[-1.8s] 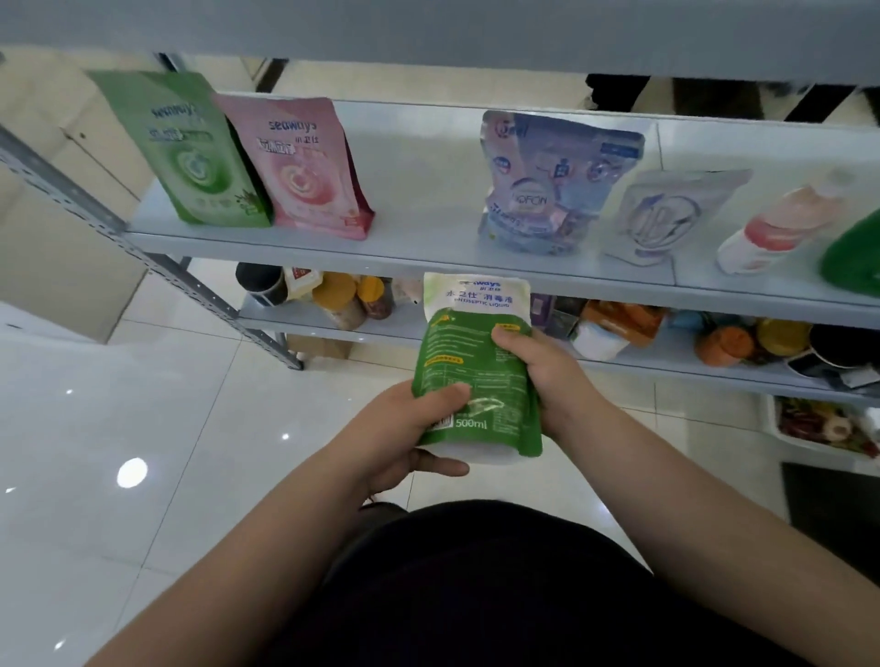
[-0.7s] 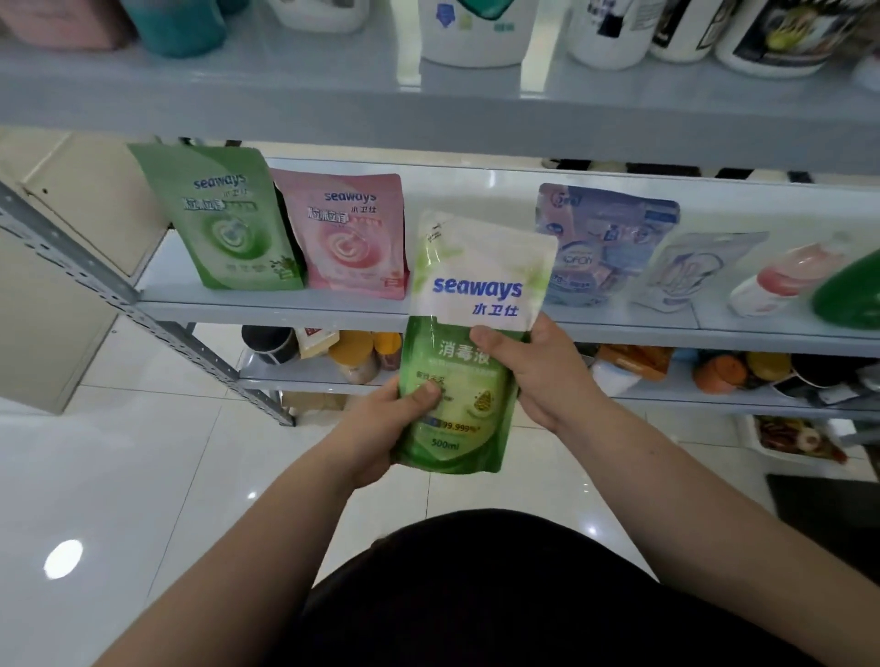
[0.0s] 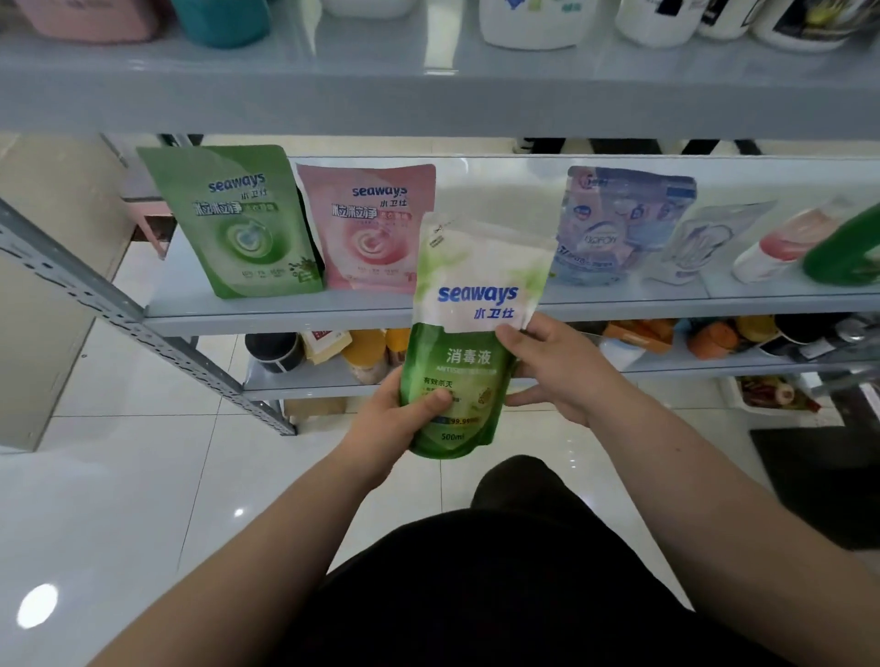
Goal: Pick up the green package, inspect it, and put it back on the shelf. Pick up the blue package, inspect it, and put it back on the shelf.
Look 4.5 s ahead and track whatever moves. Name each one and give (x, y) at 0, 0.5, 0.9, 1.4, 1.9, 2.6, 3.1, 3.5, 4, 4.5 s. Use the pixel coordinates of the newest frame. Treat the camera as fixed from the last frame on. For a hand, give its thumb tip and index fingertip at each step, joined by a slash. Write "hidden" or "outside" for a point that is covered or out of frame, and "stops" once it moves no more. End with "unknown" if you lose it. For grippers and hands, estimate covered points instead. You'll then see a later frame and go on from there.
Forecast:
green and white Seaways pouch: (470, 341) (486, 281) (484, 224) stops
blue and lilac pouch: (616, 226) (616, 226) (616, 226) (616, 226) (616, 226) (615, 223) (628, 242) (632, 285) (601, 325) (686, 339)
left hand: (448, 392)/(441, 369) (449, 334)/(432, 313) (430, 332)/(415, 288) (429, 333)/(419, 295) (473, 367)/(466, 346) (594, 258)/(567, 232) (597, 273)/(598, 263) (594, 290)/(576, 287) (574, 353)/(588, 367) (594, 345)/(643, 374)
right hand: (496, 324)/(488, 323) (510, 265)/(503, 269) (509, 216)/(502, 204) (504, 212)/(497, 216) (526, 382)/(524, 373) (638, 343)/(627, 329) (661, 322)/(656, 309) (649, 310)/(636, 296) (657, 354)/(624, 353) (697, 387)/(672, 353)

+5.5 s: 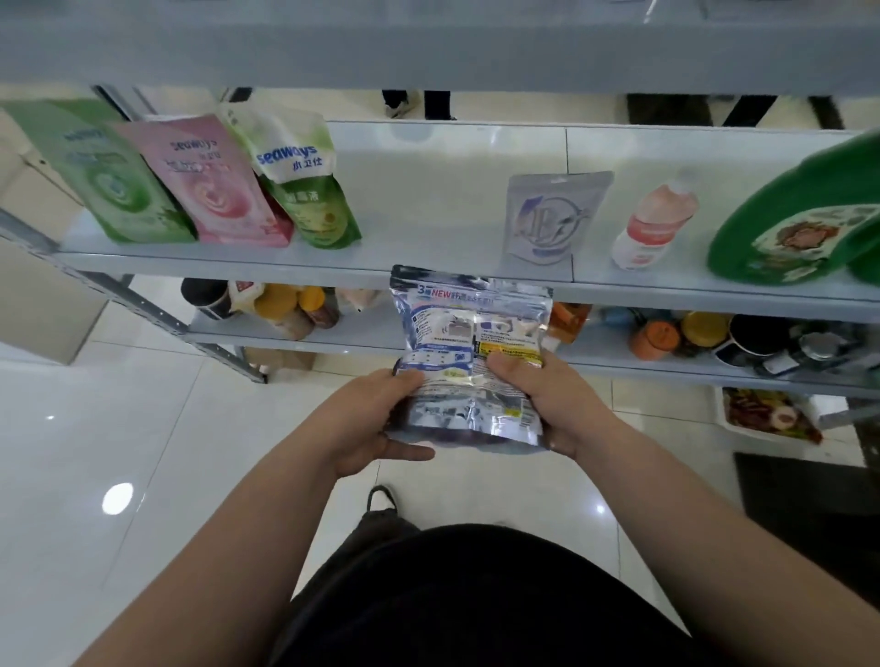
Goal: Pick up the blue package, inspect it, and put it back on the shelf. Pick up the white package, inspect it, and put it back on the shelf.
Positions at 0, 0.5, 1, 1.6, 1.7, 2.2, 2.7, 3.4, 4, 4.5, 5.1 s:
blue and lilac pouch: (470, 358) (391, 291) (355, 279) (366, 271) (383, 263) (411, 200) (407, 192) stops
small white pouch: (553, 217) (553, 217) (553, 217) (553, 217) (553, 217) (553, 217) (553, 217) (553, 217) (553, 217) (558, 232) (526, 259)
left hand: (421, 376)/(430, 385) (395, 329)/(408, 350) (310, 298)/(346, 292) (343, 309)/(344, 282) (359, 302)/(353, 274) (362, 291)/(356, 249) (357, 306)/(365, 257) (378, 328)/(386, 307) (512, 274)/(492, 236) (520, 239)/(529, 236) (488, 271)/(496, 276)
right hand: (483, 361)/(486, 347) (411, 294)/(405, 309) (398, 277)/(424, 270) (406, 273)/(421, 278) (423, 270)/(431, 270) (443, 209)/(441, 210) (433, 202)/(431, 186) (432, 320)/(437, 316) (547, 323)/(544, 312) (618, 306)/(613, 306) (554, 278)/(546, 272)

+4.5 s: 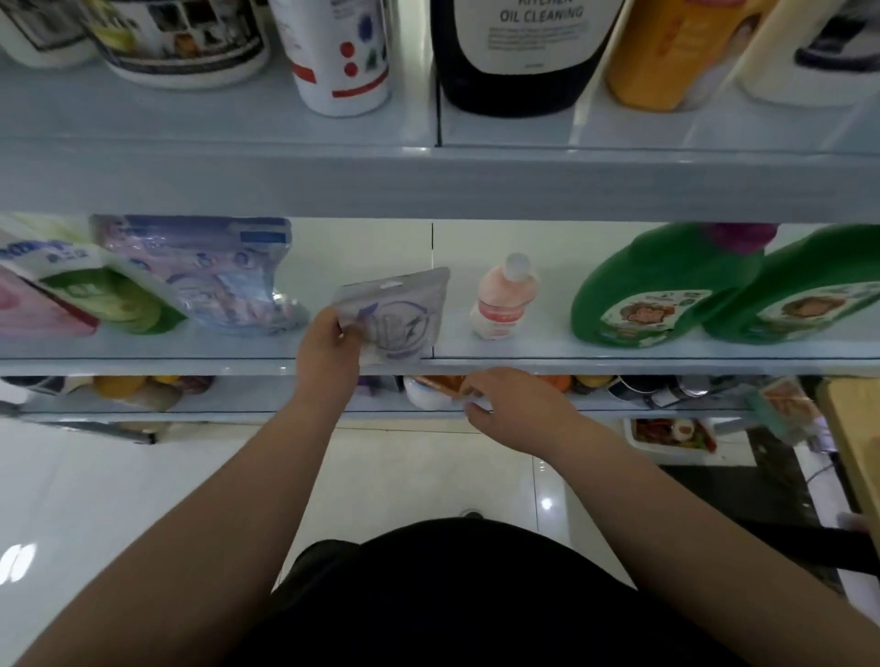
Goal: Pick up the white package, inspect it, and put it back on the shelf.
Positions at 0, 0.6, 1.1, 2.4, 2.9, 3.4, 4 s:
small white pouch: (395, 319) (330, 378) (257, 482) (498, 566) (441, 544) (410, 413) (372, 308)
left hand: (356, 327)/(367, 322) (295, 388)/(307, 392) (274, 522)/(306, 528) (480, 597)/(513, 585) (386, 556)/(405, 536) (364, 424)/(380, 418) (322, 411)/(331, 353)
right hand: (464, 401)/(466, 394) (370, 396)/(361, 389) (297, 488)/(320, 465) (524, 565)/(504, 510) (477, 519)/(474, 513) (454, 402)/(447, 392) (414, 298)/(415, 307)

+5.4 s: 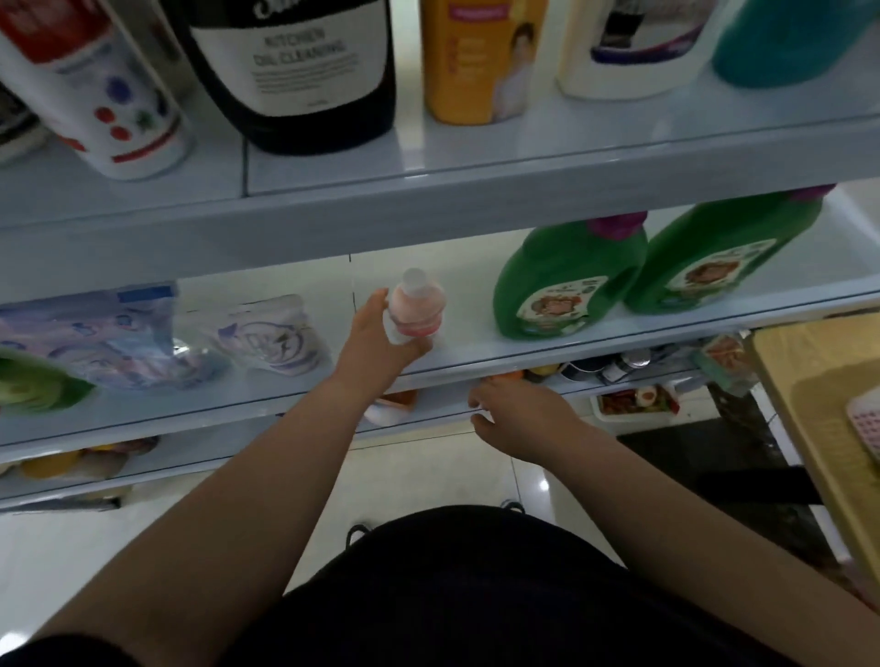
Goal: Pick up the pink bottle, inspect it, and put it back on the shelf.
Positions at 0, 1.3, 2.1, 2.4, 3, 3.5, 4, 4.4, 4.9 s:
small pink bottle: (415, 308) (345, 434) (382, 514) (431, 513) (571, 507) (606, 533) (492, 510) (388, 505) (364, 438)
left hand: (429, 343)/(400, 300) (312, 421)/(364, 437) (334, 483)/(395, 521) (387, 482)/(436, 514) (589, 562)/(534, 499) (572, 519)/(583, 535) (525, 542)/(484, 483) (396, 549)/(382, 495) (375, 477)/(359, 432)
right hand: (472, 414)/(472, 403) (358, 400)/(356, 372) (400, 429)/(363, 453) (434, 431)/(393, 465) (592, 468)/(560, 428) (611, 440)/(585, 438) (490, 431)/(487, 439) (411, 401)/(442, 435) (356, 406)/(391, 396)

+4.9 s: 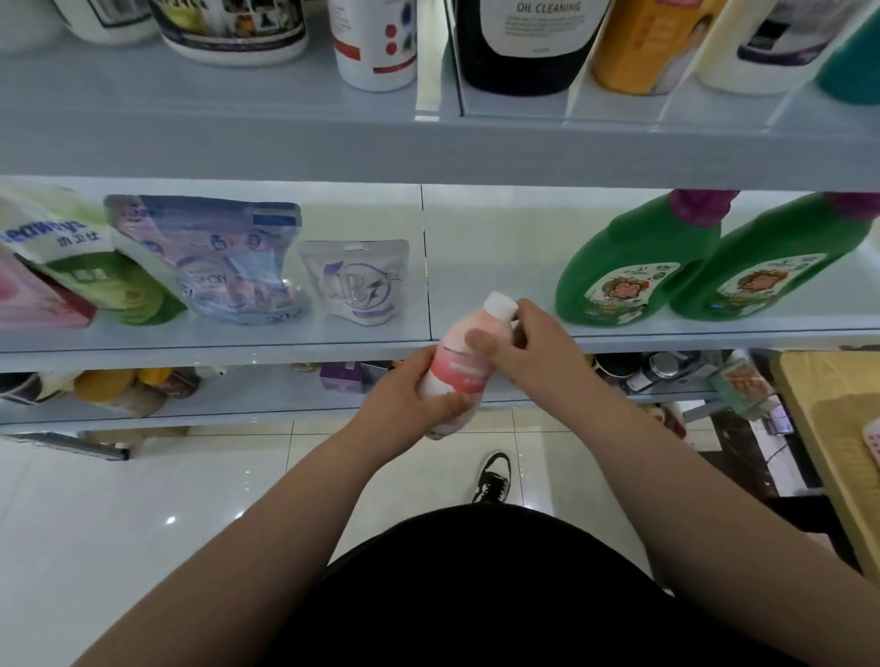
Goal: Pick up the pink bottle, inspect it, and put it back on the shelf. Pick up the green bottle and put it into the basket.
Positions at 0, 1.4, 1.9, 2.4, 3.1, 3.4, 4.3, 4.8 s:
small pink bottle: (463, 366) (474, 284) stops
green detergent bottle: (635, 265) (635, 265) (635, 265) (646, 267) (667, 375) (623, 409) (656, 448) (684, 452)
magenta bottle cap: (703, 205) (703, 205) (703, 205) (712, 209) (751, 256) (678, 299) (759, 351) (754, 365)
left hand: (476, 397)/(463, 358) (434, 396)/(432, 366) (544, 385)/(540, 343) (651, 291)/(605, 225) (687, 342)/(592, 333) (646, 385)/(549, 358) (613, 463)/(581, 415) (719, 430)/(647, 401)
right hand: (466, 333)/(491, 333) (500, 349)/(502, 325) (585, 417)/(584, 400) (688, 389)/(675, 377) (707, 373)/(702, 358) (702, 391)/(657, 371) (706, 486)/(704, 441) (759, 463)/(714, 427)

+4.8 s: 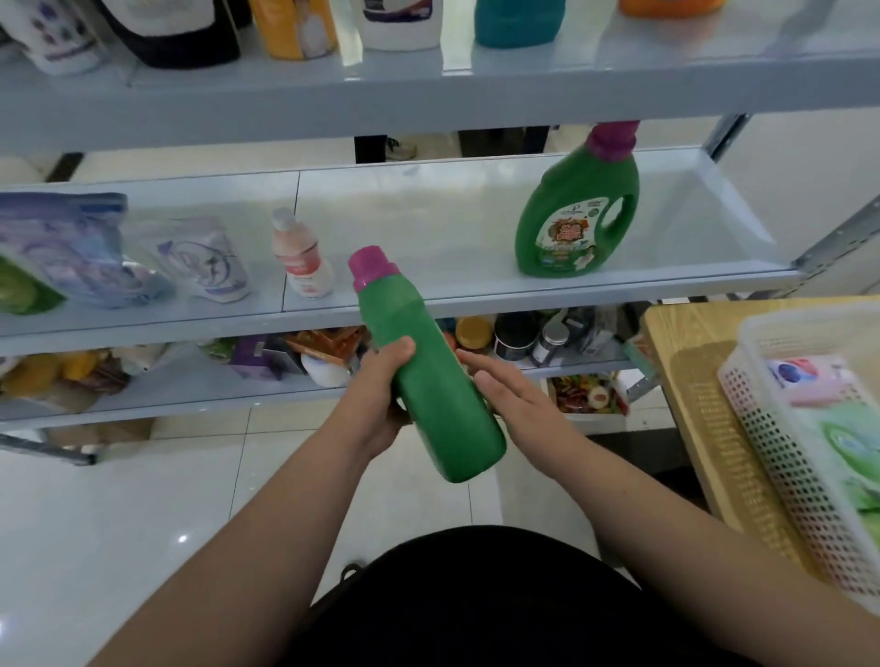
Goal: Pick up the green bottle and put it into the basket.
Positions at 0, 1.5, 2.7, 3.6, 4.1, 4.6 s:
green detergent bottle: (430, 375) (372, 454) (392, 428) (375, 409) stops
magenta bottle cap: (371, 267) (425, 410) (455, 405) (456, 372) (423, 403) (419, 402)
left hand: (420, 343)/(420, 339) (370, 478)/(378, 397) (387, 463)/(379, 387) (355, 456)/(350, 387) (356, 458)/(355, 386) (356, 456)/(356, 380)
right hand: (472, 374)/(457, 351) (439, 406)/(436, 375) (459, 399)/(452, 365) (476, 388)/(468, 339) (452, 415)/(421, 375) (442, 402)/(428, 350)

